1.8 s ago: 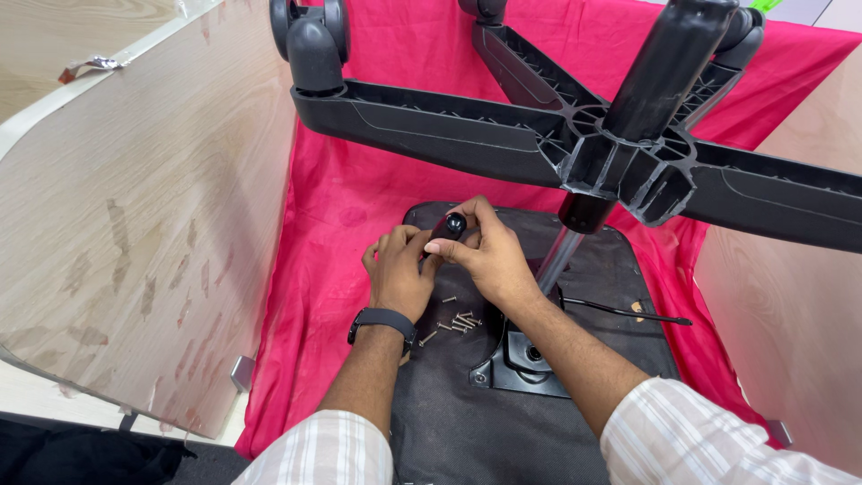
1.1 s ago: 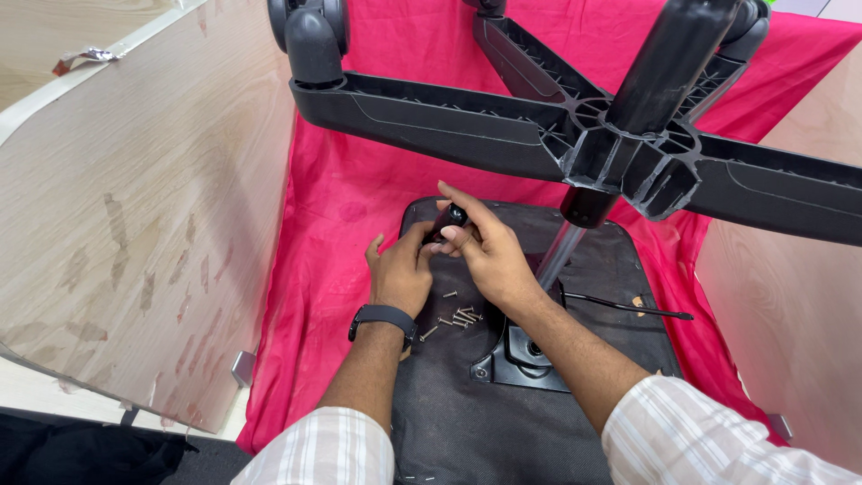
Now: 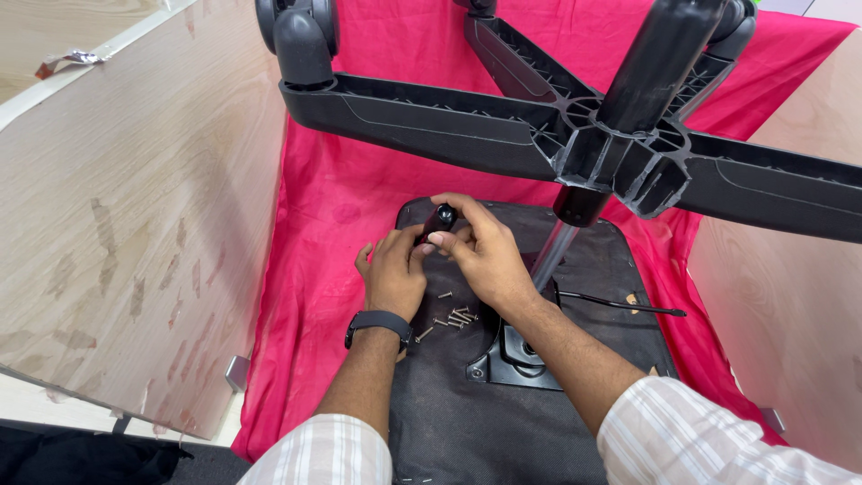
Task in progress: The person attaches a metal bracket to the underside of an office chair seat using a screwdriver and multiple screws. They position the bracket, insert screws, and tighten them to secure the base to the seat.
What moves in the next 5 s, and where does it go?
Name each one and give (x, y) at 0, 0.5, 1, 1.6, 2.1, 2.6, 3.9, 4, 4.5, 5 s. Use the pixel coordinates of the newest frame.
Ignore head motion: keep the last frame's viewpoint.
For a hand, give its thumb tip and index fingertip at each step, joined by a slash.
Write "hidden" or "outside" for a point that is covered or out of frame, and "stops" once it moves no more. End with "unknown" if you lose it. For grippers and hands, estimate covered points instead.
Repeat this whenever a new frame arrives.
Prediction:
left hand: (425, 248)/(426, 232) (424, 247)/(424, 229) (438, 250)/(426, 234) (440, 254)/(417, 230) (426, 247)/(423, 230) (440, 248)/(431, 234) (426, 244)/(421, 225) (426, 252)/(422, 231) stops
right hand: (434, 239)/(435, 201) (431, 238)/(435, 193) (433, 238)/(442, 208) (429, 240)/(434, 209) (446, 238)/(448, 193) (440, 229)/(463, 209) (434, 232)/(436, 206) (430, 235)/(442, 210) (443, 236)/(434, 203) (434, 235)/(457, 219)

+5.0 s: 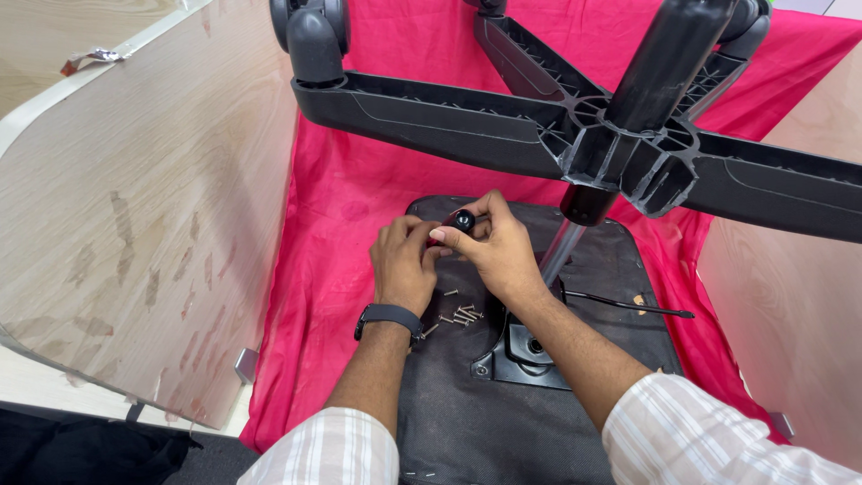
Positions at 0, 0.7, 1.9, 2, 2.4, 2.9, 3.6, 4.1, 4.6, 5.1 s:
right hand: (440, 231)/(463, 216) (436, 234)/(457, 214) (439, 229)/(438, 193) (438, 231)/(440, 199) (437, 233)/(437, 191) (436, 234)/(454, 212) (433, 236)/(454, 214) (441, 238)/(445, 207) (449, 234)/(448, 189) (439, 246)/(439, 204)

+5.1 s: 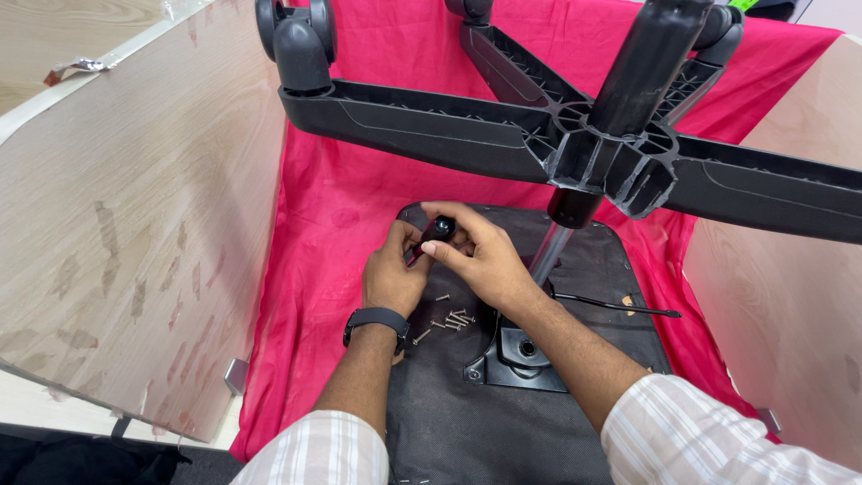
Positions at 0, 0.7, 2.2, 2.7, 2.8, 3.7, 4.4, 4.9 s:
screwdriver with black and red handle: (434, 236) (439, 230) (445, 227) (446, 222) (446, 225) (442, 225) (435, 220) (433, 228)
left hand: (430, 255)/(416, 241) (434, 252)/(419, 237) (439, 252)/(433, 239) (437, 250)/(427, 228) (439, 253)/(428, 240) (435, 250)/(424, 238) stops
right hand: (427, 251)/(427, 209) (435, 241)/(436, 204) (438, 231)/(443, 194) (437, 232)/(447, 201) (434, 235)/(452, 210) (436, 223)/(436, 195) (435, 230)/(438, 195) (429, 236)/(446, 212)

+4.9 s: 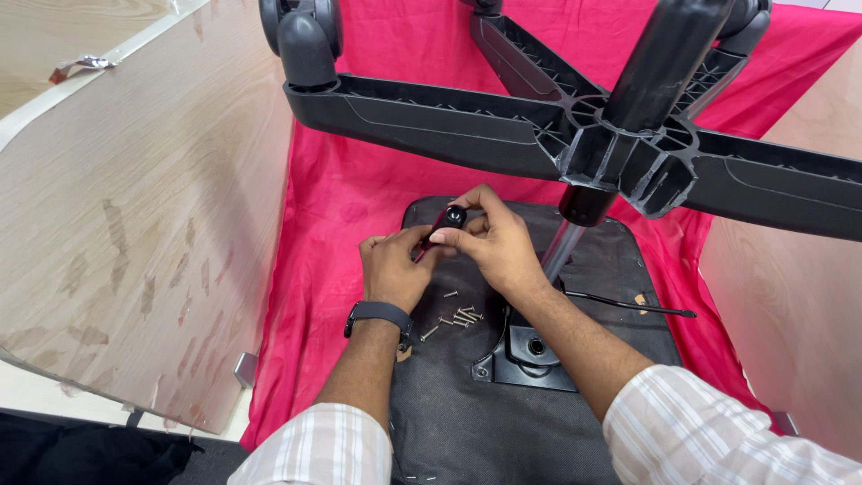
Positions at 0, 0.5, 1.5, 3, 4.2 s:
left hand: (448, 249)/(430, 231) (431, 243)/(422, 226) (431, 240)/(426, 225) (439, 251)/(418, 216) (442, 255)/(424, 227)
right hand: (439, 234)/(456, 210) (437, 230)/(435, 198) (434, 233)/(434, 199) (432, 234)/(454, 214) (429, 230)/(451, 209)

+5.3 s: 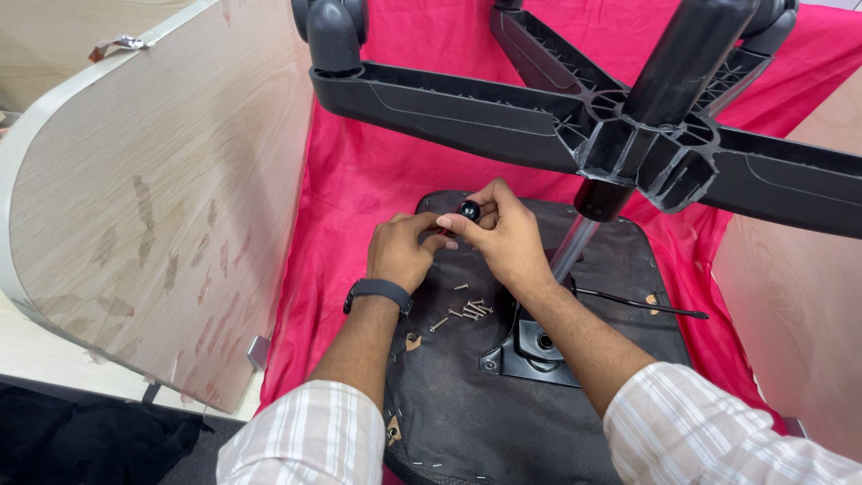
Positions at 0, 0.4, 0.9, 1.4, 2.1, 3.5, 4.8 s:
right hand: (445, 217)/(468, 207) (449, 219)/(460, 195) (447, 225)/(451, 198) (453, 222)/(449, 191) (449, 218)/(461, 191) (443, 220)/(469, 200) (439, 229)/(447, 200)

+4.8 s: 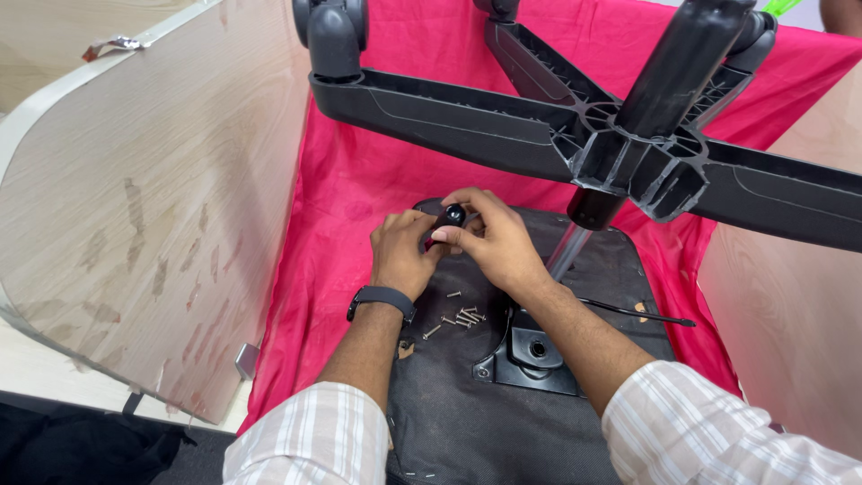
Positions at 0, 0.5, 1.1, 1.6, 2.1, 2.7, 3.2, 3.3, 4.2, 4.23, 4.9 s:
screwdriver with black and red handle: (443, 226) (453, 212) (452, 223) (449, 231) (453, 223) (451, 215) (454, 219) (453, 213) (461, 219) (461, 220) (454, 224)
right hand: (436, 234)/(444, 206) (451, 222)/(460, 190) (449, 226)/(451, 192) (438, 240)/(438, 215) (444, 229)/(446, 191) (449, 221)/(455, 182) (437, 228)/(470, 209) (442, 225)/(451, 193) (450, 229)/(465, 208) (449, 228)/(467, 210) (444, 233)/(461, 212)

